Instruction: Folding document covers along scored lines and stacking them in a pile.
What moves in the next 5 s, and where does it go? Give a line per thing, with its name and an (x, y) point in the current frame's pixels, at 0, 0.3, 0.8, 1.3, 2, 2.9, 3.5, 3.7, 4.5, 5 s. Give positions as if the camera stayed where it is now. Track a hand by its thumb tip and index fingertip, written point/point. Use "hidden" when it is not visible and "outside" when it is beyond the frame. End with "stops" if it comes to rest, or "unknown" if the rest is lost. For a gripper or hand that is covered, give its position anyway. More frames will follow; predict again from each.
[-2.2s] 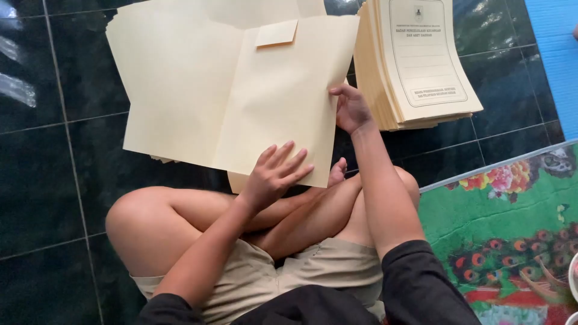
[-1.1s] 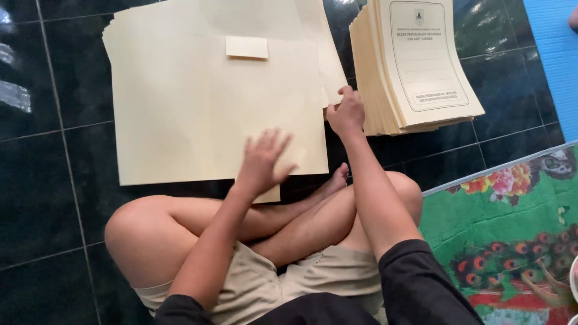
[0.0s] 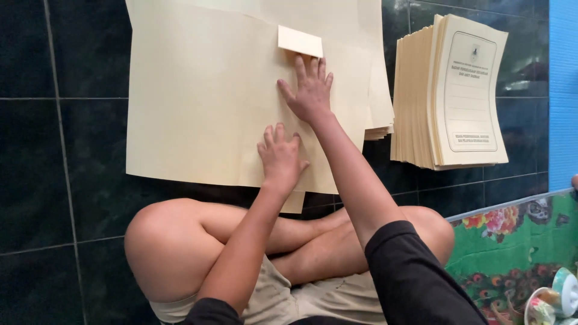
cream printed document folder: (251, 101) (249, 103) (249, 103) (247, 105) (256, 100) (281, 74) (278, 58) (286, 54) stops
cream printed document folder: (471, 92) (471, 92) (471, 92) (471, 92) (471, 92) (471, 92) (471, 92) (471, 92) (467, 103) (462, 110)
left hand: (303, 161)/(294, 135) (303, 161)/(294, 137) (305, 161)/(295, 136) (305, 164)/(297, 140) (303, 170)/(294, 144) (285, 152)/(294, 133) (297, 146)/(297, 128) (316, 147)/(317, 135) (454, 159)/(432, 164) (451, 155)/(440, 169)
right hand: (281, 82)/(300, 58) (273, 75)/(292, 37) (273, 50)/(290, 33) (313, 71)/(333, 57) (348, 145)/(347, 136) (392, 125)/(397, 124) (375, 136)/(385, 134) (418, 139)/(420, 138) (500, 148)/(486, 149) (493, 142)/(480, 143)

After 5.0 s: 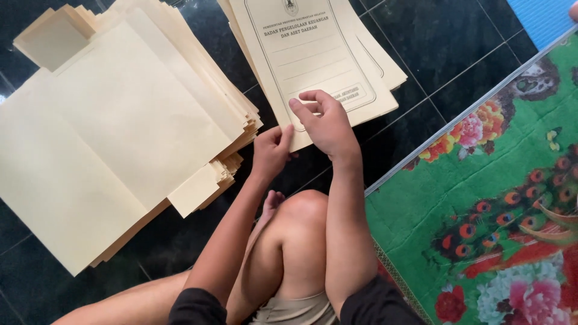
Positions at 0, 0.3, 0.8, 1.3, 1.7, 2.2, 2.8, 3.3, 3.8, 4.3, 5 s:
cream printed document folder: (309, 52) (286, 81) (160, 118) (196, 137) (182, 146) (157, 158) (144, 162) (139, 167) (128, 183) (136, 161) (119, 163)
left hand: (290, 128)/(295, 145) (257, 157)/(264, 148) (133, 231)/(137, 213) (178, 234)/(139, 217) (183, 252)/(134, 224) (141, 235)/(163, 230) (157, 226)/(174, 219) (180, 224)/(182, 217) (135, 242)/(149, 234) (150, 237)/(162, 230) (141, 281)/(97, 265)
right hand: (292, 101)/(302, 98) (272, 117)/(287, 109) (193, 165)/(220, 124) (210, 175)/(232, 142) (172, 171)/(165, 180) (176, 213)/(173, 195) (196, 254)/(183, 225) (186, 254)/(150, 221) (153, 231)/(151, 212) (230, 155)/(229, 135) (165, 173)/(181, 152)

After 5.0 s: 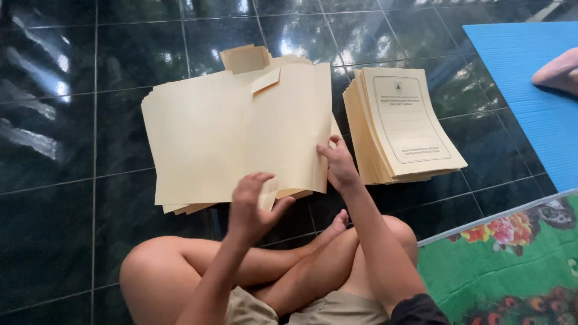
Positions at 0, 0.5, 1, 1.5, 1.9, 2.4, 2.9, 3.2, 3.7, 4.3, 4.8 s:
cream printed document folder: (246, 135) (246, 140) (272, 148) (275, 144) (262, 129) (259, 133) (246, 154) stops
left hand: (293, 199)/(274, 173) (287, 206)/(305, 180) (291, 230)/(321, 208) (291, 228)/(322, 205) (293, 191)/(301, 163) (324, 216)/(329, 191) (286, 200)/(278, 175) stops
right hand: (318, 144)/(331, 137) (318, 155)/(310, 146) (352, 136)/(343, 136) (362, 117)/(351, 118) (307, 160)/(300, 145) (330, 148)/(336, 131) (310, 154)/(319, 136) (279, 153)/(288, 137) (262, 123)/(278, 110) (246, 124)/(271, 102) (247, 124)/(282, 102)

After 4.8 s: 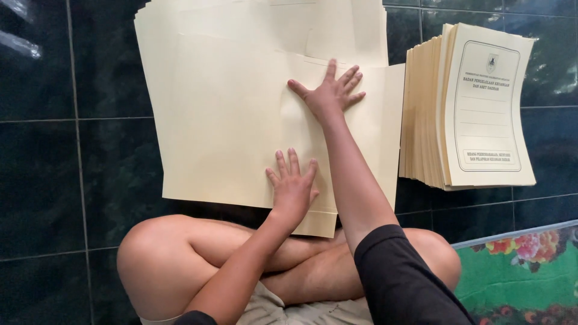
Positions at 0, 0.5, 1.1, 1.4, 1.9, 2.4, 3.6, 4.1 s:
cream printed document folder: (280, 128) (280, 128) (280, 128) (280, 128) (280, 128) (280, 128) (286, 128) (287, 97)
left hand: (314, 191)/(312, 159) (313, 191)/(311, 159) (314, 192)/(311, 159) (314, 192)/(311, 159) (314, 192)/(311, 159) (315, 193)/(312, 162) (293, 204)/(304, 171) (305, 169)/(308, 144)
right hand: (287, 83)/(335, 61) (286, 85)/(307, 59) (287, 85)/(322, 62) (288, 86)/(333, 66) (288, 85)/(342, 66) (291, 88)/(340, 67) (386, 167)/(381, 153) (392, 156)/(393, 138)

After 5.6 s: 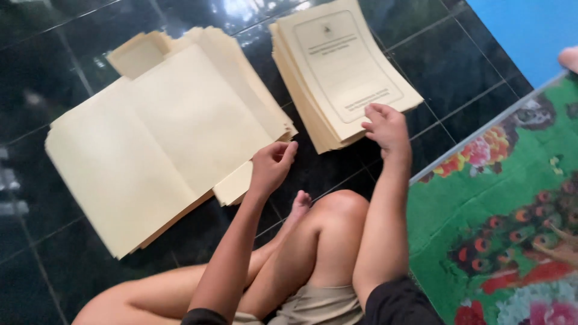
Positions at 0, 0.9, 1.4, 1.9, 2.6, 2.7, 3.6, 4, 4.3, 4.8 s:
cream printed document folder: (345, 67) (326, 96) (217, 129) (202, 143) (180, 150) (172, 155) (159, 166) stops
left hand: (295, 146)/(295, 149) (312, 144)/(309, 139) (201, 209)/(196, 196) (219, 233)/(166, 208) (186, 229)/(189, 217) (155, 238)/(170, 228) (187, 217)/(200, 215) (183, 220)/(198, 215) (197, 219)/(200, 212) (202, 218)/(205, 213)
right hand: (367, 108)/(373, 106) (360, 108)/(370, 109) (255, 154)/(271, 123) (206, 178)/(225, 153) (170, 229)/(165, 225) (184, 223)/(181, 203) (212, 239)/(202, 211) (207, 239)/(176, 209) (202, 236)/(178, 213) (192, 229)/(189, 227)

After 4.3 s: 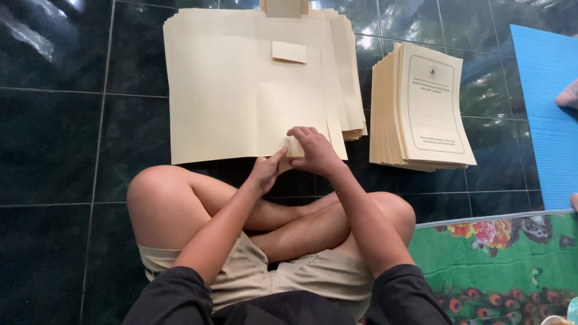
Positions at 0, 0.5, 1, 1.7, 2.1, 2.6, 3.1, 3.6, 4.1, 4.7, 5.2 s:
cream printed document folder: (257, 97) (258, 94) (258, 96) (254, 92) (251, 94) (247, 98) (254, 102) (278, 99) (275, 93) (283, 93) (270, 94)
left hand: (284, 151)/(283, 149) (285, 154)/(284, 152) (281, 147)/(288, 159) (269, 145)/(274, 160) (297, 157)/(288, 134) (309, 165)/(326, 160) (310, 175)/(329, 172) (306, 170)/(329, 163) (298, 162)/(321, 151) (304, 170)/(327, 160) (323, 185)/(328, 156)
right hand: (293, 164)/(289, 135) (294, 153)/(292, 150) (285, 159)/(283, 137) (342, 134)/(347, 118) (338, 133)/(339, 117) (335, 135)/(330, 119) (349, 115)/(349, 108) (365, 111)/(361, 107) (345, 114)/(343, 107) (360, 106)/(357, 97) (352, 130)/(366, 118)

